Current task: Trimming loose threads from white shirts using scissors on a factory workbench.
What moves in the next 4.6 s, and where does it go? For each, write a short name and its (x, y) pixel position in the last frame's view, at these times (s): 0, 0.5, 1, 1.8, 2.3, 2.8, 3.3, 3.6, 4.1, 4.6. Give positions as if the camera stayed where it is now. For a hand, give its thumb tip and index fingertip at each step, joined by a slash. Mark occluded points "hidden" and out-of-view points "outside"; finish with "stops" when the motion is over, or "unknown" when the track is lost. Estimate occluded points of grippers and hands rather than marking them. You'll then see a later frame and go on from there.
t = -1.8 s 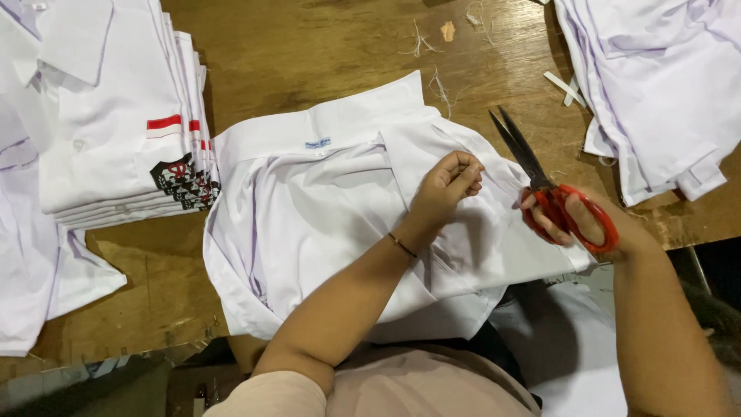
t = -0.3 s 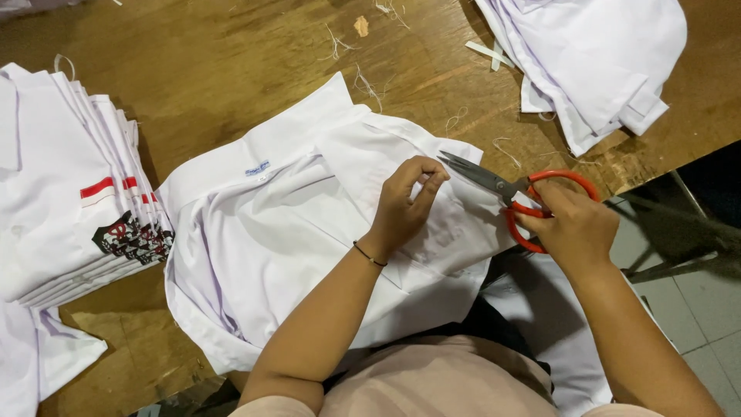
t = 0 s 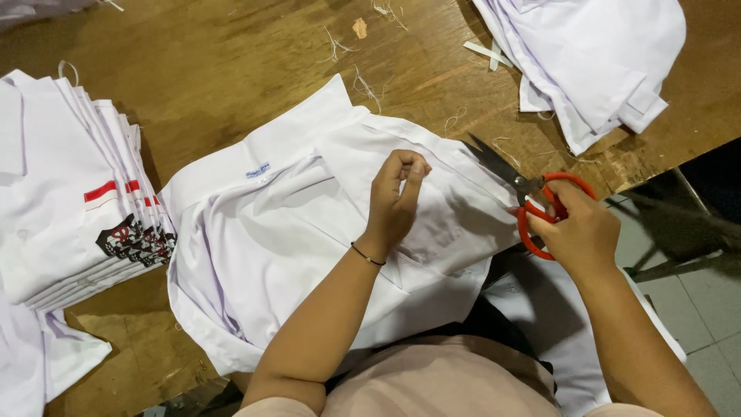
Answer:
red-handled scissors: (523, 188) (554, 202) (551, 215) (553, 214) (551, 231) (551, 236) (537, 228) (536, 226) (542, 186) (528, 176)
white collared shirt with blue label: (336, 234) (349, 239) (354, 243) (360, 244) (356, 239) (349, 241) (341, 240) (340, 241) (345, 243) (352, 236)
left hand: (417, 165)/(424, 169) (465, 171)/(452, 188) (464, 176)/(467, 167) (488, 175)/(479, 178) (463, 192)/(459, 175) (455, 200)/(454, 177) (456, 203)/(449, 178) (455, 203)/(449, 177) (433, 162)/(440, 139) (341, 143)/(335, 149)
right hand: (534, 216)/(544, 200) (543, 230)/(570, 233) (539, 243)/(563, 219) (549, 248)/(565, 230) (558, 263)/(555, 257) (558, 254)/(546, 269) (545, 236)/(536, 263) (541, 232)/(534, 258) (525, 233)/(548, 210) (526, 218)/(539, 197)

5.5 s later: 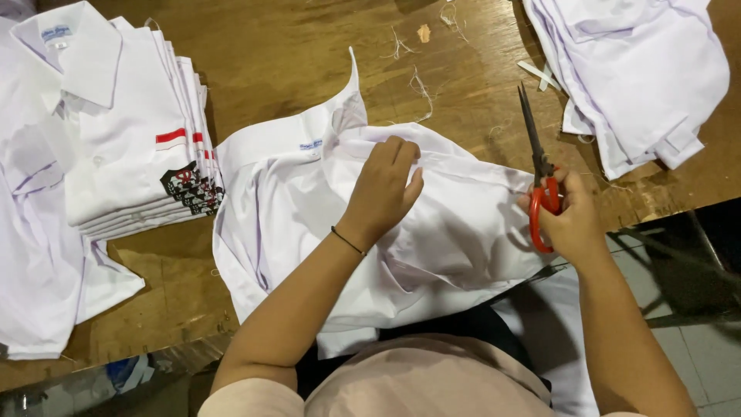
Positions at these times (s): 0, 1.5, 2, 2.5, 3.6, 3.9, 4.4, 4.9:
red-handled scissors: (541, 166) (492, 227) (487, 225) (481, 225) (525, 224) (536, 227) (535, 239) (498, 257)
white collared shirt with blue label: (370, 220) (380, 219) (378, 220) (376, 219) (385, 225) (382, 224) (388, 225) (392, 226)
left hand: (415, 169)/(416, 159) (426, 166)/(422, 175) (425, 170)/(421, 179) (421, 177)/(418, 184) (446, 174)/(454, 167) (439, 181)/(437, 172) (473, 189)/(466, 189) (445, 164)/(438, 164)
right hand: (522, 199)/(544, 186) (524, 222)/(507, 265) (526, 213)/(507, 265) (526, 212)/(507, 270) (577, 234)/(503, 252) (581, 235)/(517, 257) (574, 249)/(520, 279) (492, 289)/(493, 272)

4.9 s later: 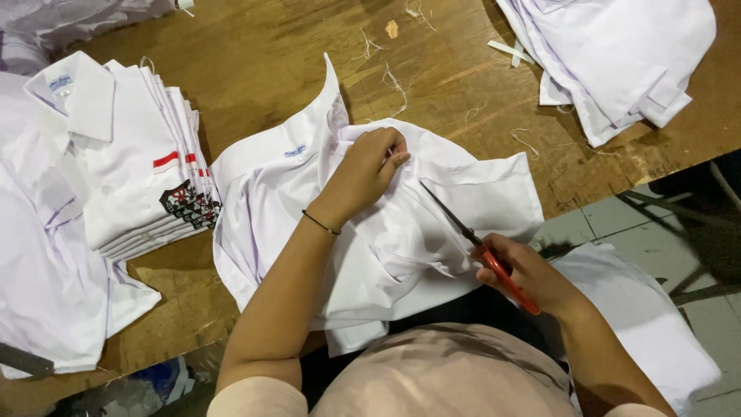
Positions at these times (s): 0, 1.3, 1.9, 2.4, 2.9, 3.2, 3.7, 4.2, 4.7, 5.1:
red-handled scissors: (475, 240) (455, 202) (499, 238) (495, 240) (493, 229) (495, 228) (525, 218) (544, 219) (542, 221) (534, 233)
left hand: (407, 155)/(402, 155) (412, 143)/(405, 143) (419, 143)/(418, 149) (425, 137)/(427, 143) (419, 145)/(421, 151) (415, 152)/(418, 160) (411, 146)/(411, 153) (471, 166)/(478, 155) (482, 165)/(478, 169) (481, 149)/(475, 151)
right hand: (470, 271)/(474, 255) (452, 231)/(475, 210) (535, 247)/(501, 289) (544, 245)/(502, 291) (546, 230)/(492, 276) (541, 238)/(486, 263) (573, 231)/(504, 246) (589, 231)/(517, 246) (579, 230)/(518, 243) (521, 261)/(533, 241)

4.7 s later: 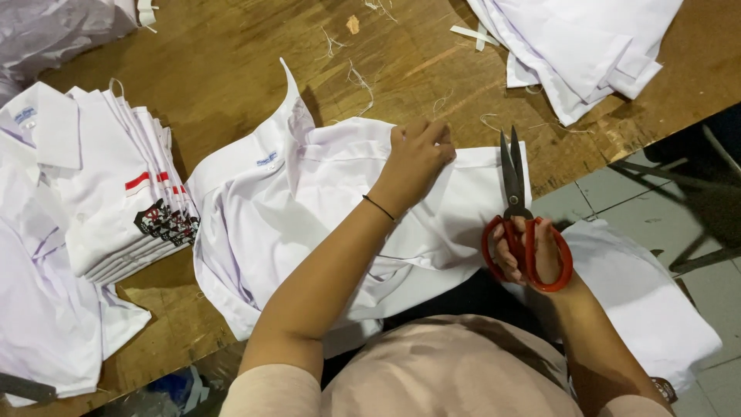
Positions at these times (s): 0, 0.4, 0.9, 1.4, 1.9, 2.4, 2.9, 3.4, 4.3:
red-handled scissors: (516, 208) (510, 221) (501, 199) (485, 190) (486, 189) (494, 184) (528, 176) (551, 174) (582, 180)
left hand: (449, 157)/(445, 161) (443, 141)/(439, 144) (424, 135)/(424, 138) (427, 135)/(426, 137) (426, 133)/(425, 135) (411, 121)/(413, 124) (404, 112)/(412, 89) (460, 169)/(466, 146) (516, 136)/(512, 144)
right hand: (551, 214)/(496, 232) (498, 250)/(511, 228) (506, 233)/(526, 207) (500, 224)/(513, 195) (499, 219)/(514, 199) (502, 213)/(516, 196) (524, 204)/(539, 209) (534, 198)/(563, 207) (578, 206)/(597, 213)

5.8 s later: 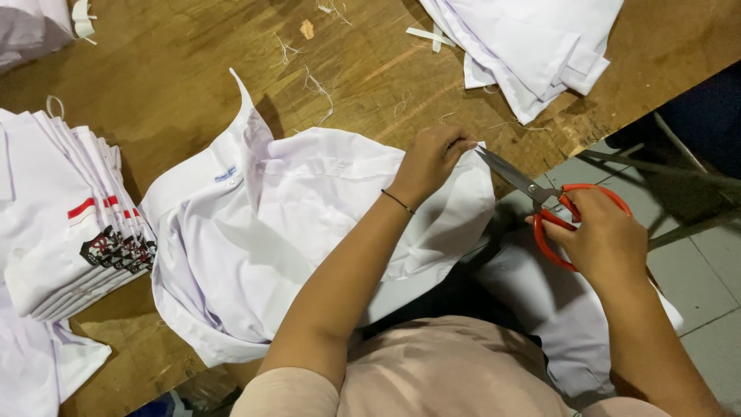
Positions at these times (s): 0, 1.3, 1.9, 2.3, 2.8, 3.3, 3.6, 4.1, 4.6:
red-handled scissors: (540, 196) (532, 187) (494, 160) (389, 112) (360, 97) stops
white collared shirt with blue label: (315, 234) (312, 233) (308, 236) (286, 251) (263, 266) (296, 248) (306, 249) (260, 281) (279, 286)
left hand: (474, 141)/(470, 148) (464, 128)/(465, 137) (374, 141)/(373, 125) (298, 237)/(304, 224) (227, 299)/(236, 285) (208, 185)/(187, 161) (231, 184)/(202, 167) outside (113, 336)/(127, 343)
right hand: (535, 222)/(566, 209) (535, 215)/(561, 216) (493, 193)/(514, 171) (399, 142)/(406, 108) (367, 121)/(368, 95) (394, 181)/(399, 162) (440, 165)/(447, 165) (471, 115)/(473, 125) (313, 176)/(304, 153)

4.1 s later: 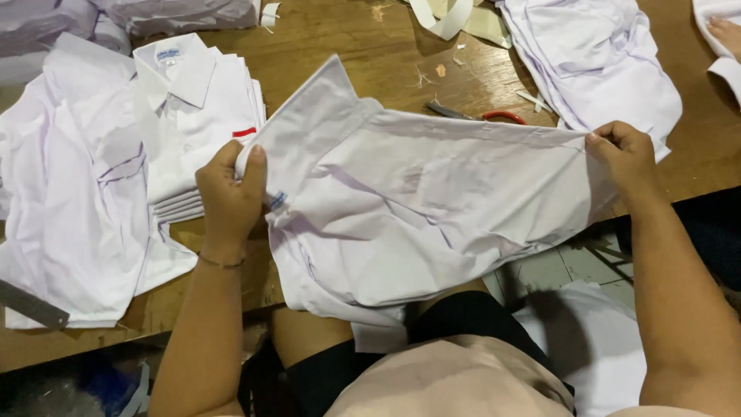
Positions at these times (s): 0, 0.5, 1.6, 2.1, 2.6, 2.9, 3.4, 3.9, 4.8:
white collared shirt with blue label: (417, 203) (391, 232) (407, 229) (413, 225) (417, 219) (412, 218) (417, 214) (413, 215) (411, 215)
left hand: (256, 147)/(236, 183) (249, 228)/(248, 242) (257, 234)/(260, 248) (264, 234)/(264, 246) (486, 182)/(486, 153) (506, 185)/(488, 153) (500, 192)/(484, 158) stops
right hand: (591, 137)/(591, 145) (444, 157)/(445, 137) (426, 213)/(420, 193) (545, 176)/(547, 169) (459, 195)/(457, 164) (514, 174)/(509, 155) (494, 188)/(493, 160) (572, 175)/(580, 157) (526, 189)/(533, 164)

